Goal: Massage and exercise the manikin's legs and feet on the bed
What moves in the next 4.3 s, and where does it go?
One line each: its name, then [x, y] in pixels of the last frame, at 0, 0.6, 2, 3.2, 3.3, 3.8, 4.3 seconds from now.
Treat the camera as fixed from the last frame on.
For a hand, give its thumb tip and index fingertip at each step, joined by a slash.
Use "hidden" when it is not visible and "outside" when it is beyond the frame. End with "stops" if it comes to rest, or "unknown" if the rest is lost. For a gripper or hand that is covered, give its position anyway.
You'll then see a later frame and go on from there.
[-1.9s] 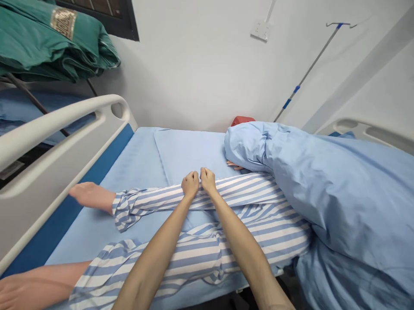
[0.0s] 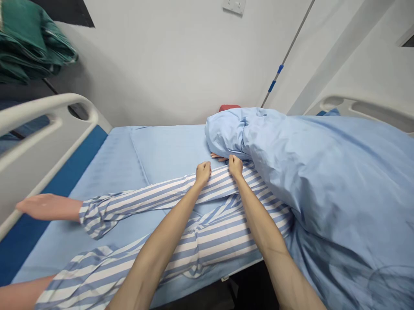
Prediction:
left hand: [208, 163]/[209, 171] [104, 246]/[103, 262] [128, 248]/[139, 248] [150, 244]/[159, 239] [150, 242]/[160, 238] [168, 237]/[177, 233] [173, 230]/[183, 229]
right hand: [231, 155]/[225, 162] [151, 214]/[151, 230] [127, 253]/[131, 266] [166, 237]/[171, 251] [168, 236]/[172, 251] [171, 231]/[180, 241] [177, 237]/[185, 243]

